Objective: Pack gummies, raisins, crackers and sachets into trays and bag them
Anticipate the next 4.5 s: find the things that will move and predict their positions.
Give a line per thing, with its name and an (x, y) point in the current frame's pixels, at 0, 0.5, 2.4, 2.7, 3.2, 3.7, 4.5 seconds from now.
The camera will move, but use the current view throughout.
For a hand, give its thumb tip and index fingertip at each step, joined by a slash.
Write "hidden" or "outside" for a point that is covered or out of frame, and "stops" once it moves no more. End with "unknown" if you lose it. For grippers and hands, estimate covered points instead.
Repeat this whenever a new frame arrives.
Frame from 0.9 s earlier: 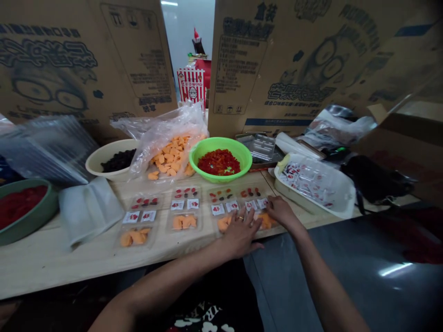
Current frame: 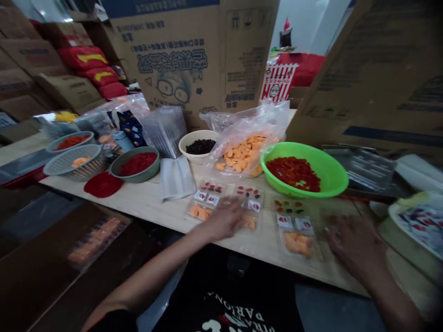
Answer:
clear tray of snacks: (206, 201) (206, 201) hidden (224, 229) (220, 239) (225, 251) (223, 241)
clear plastic bag: hidden hidden (199, 199) (194, 201) (205, 211) (203, 207) (212, 217)
left hand: (245, 222)/(251, 210) (233, 227)/(223, 208) (186, 206)/(192, 203) (177, 204)/(187, 197) (191, 219)/(200, 204) (179, 209)/(192, 188) (195, 223)/(202, 208)
right hand: (327, 225)/(331, 214) (249, 214)/(245, 200) unknown

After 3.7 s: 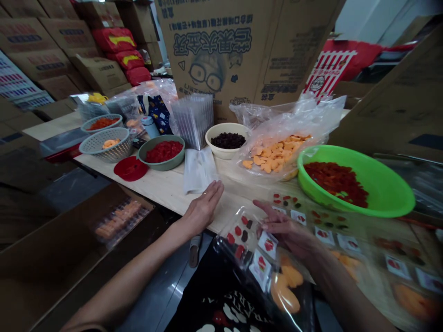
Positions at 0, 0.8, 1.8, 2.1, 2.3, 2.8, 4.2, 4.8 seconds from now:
clear tray of snacks: (267, 263) (258, 248) (244, 227) (240, 225) (239, 226) (241, 223) (237, 213) (236, 211)
clear plastic bag: (234, 207) (243, 219) (240, 216) (237, 217) (237, 218) (241, 218) (236, 204) (236, 205)
left hand: (206, 205)/(225, 186) (223, 223)/(236, 209) (224, 233)/(241, 214) (238, 259)/(244, 228) (233, 252)/(242, 230) (241, 253)/(240, 227) (246, 246)/(240, 227) (223, 185)/(223, 190)
right hand: (262, 227)/(254, 203) (262, 222)/(255, 206) (255, 210)/(254, 197) (255, 215)/(254, 208) (239, 219)/(233, 199) (239, 202)/(236, 194) (254, 193)/(252, 193) (243, 199)/(242, 188)

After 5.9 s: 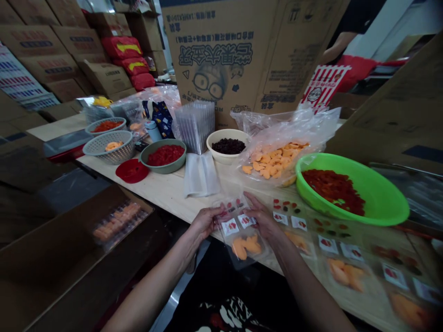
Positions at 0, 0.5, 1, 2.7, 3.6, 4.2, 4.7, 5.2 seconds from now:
clear tray of snacks: (239, 230) (234, 257) (233, 262) (241, 199) stops
clear tray of snacks: (291, 227) (291, 227) (291, 227) (289, 226) (274, 217) (264, 259) (242, 263) (216, 227)
clear plastic bag: (238, 225) (233, 248) (232, 253) (241, 197) stops
left hand: (228, 209)/(228, 210) (229, 227)/(227, 228) (230, 283)/(231, 275) (200, 188)/(199, 190) (215, 200)/(218, 200) (217, 202)/(229, 194) unknown
right hand: (243, 212)/(244, 194) (249, 229)/(247, 224) (261, 290)/(255, 295) (299, 221)/(312, 223) (279, 212)/(283, 212) (273, 240)/(261, 222) (248, 245)/(232, 226) (223, 217)/(220, 206)

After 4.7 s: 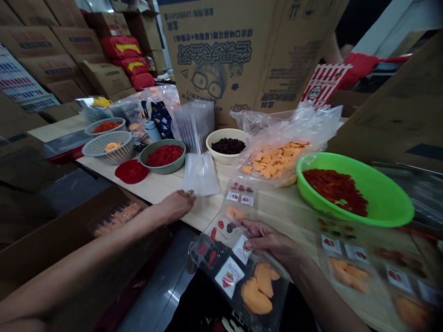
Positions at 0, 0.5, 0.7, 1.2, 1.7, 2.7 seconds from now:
clear tray of snacks: (241, 266) (215, 228) (241, 238) (242, 256) (233, 235) (226, 213)
clear plastic bag: (201, 177) (200, 177) (219, 190) (230, 218) (229, 218) (226, 208)
right hand: (248, 247)/(231, 226) (223, 217)/(220, 205) (248, 226)/(244, 212) (247, 238)/(237, 228) (240, 224)/(239, 207) (234, 242)/(222, 239)

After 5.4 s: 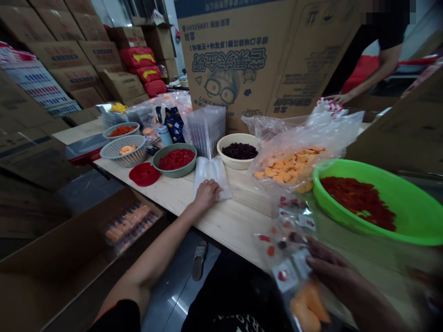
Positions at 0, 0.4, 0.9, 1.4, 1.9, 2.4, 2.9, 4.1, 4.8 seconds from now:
clear tray of snacks: (294, 275) (237, 257) (240, 254) (250, 270) (255, 256) (240, 239) (236, 230) hidden (372, 244)
clear tray of snacks: outside outside outside outside outside outside outside outside (432, 310)
clear plastic bag: (212, 181) (225, 207) (235, 213) (242, 223) (249, 231) (239, 228) (234, 225) hidden (400, 254)
left hand: (221, 189)/(219, 192) (224, 208)/(225, 209) (222, 205)/(227, 203) (223, 212)/(236, 207) (218, 224)/(238, 215) (225, 239)/(240, 219) (240, 261)/(240, 223) (304, 257)/(323, 259) (303, 271)/(319, 260)
right hand: (295, 255)/(284, 236) (240, 239)/(230, 215) (246, 241)/(239, 224) (253, 248)/(244, 224) (262, 237)/(261, 212) (250, 223)/(250, 209) (240, 217)/(237, 213) (352, 267)/(346, 260) (439, 304)/outside

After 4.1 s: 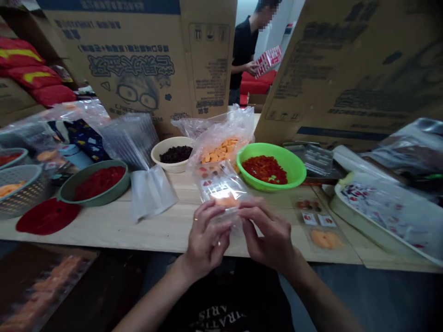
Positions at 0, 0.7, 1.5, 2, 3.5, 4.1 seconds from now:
clear tray of snacks: (220, 189) (251, 200) (192, 210) stops
clear tray of snacks: (318, 225) (312, 224) hidden hidden (207, 228) (200, 250)
clear plastic bag: hidden (256, 202) (178, 213) stops
clear plastic bag: hidden hidden (151, 192) (152, 192) (147, 194) (177, 221)
left hand: (224, 230)/(231, 225) (241, 239)/(248, 225) (150, 210)/(154, 210) (149, 205)/(152, 203) (152, 215)/(162, 203) (159, 233)/(172, 214)
right hand: (247, 222)/(236, 219) (313, 218)/(326, 217) unknown

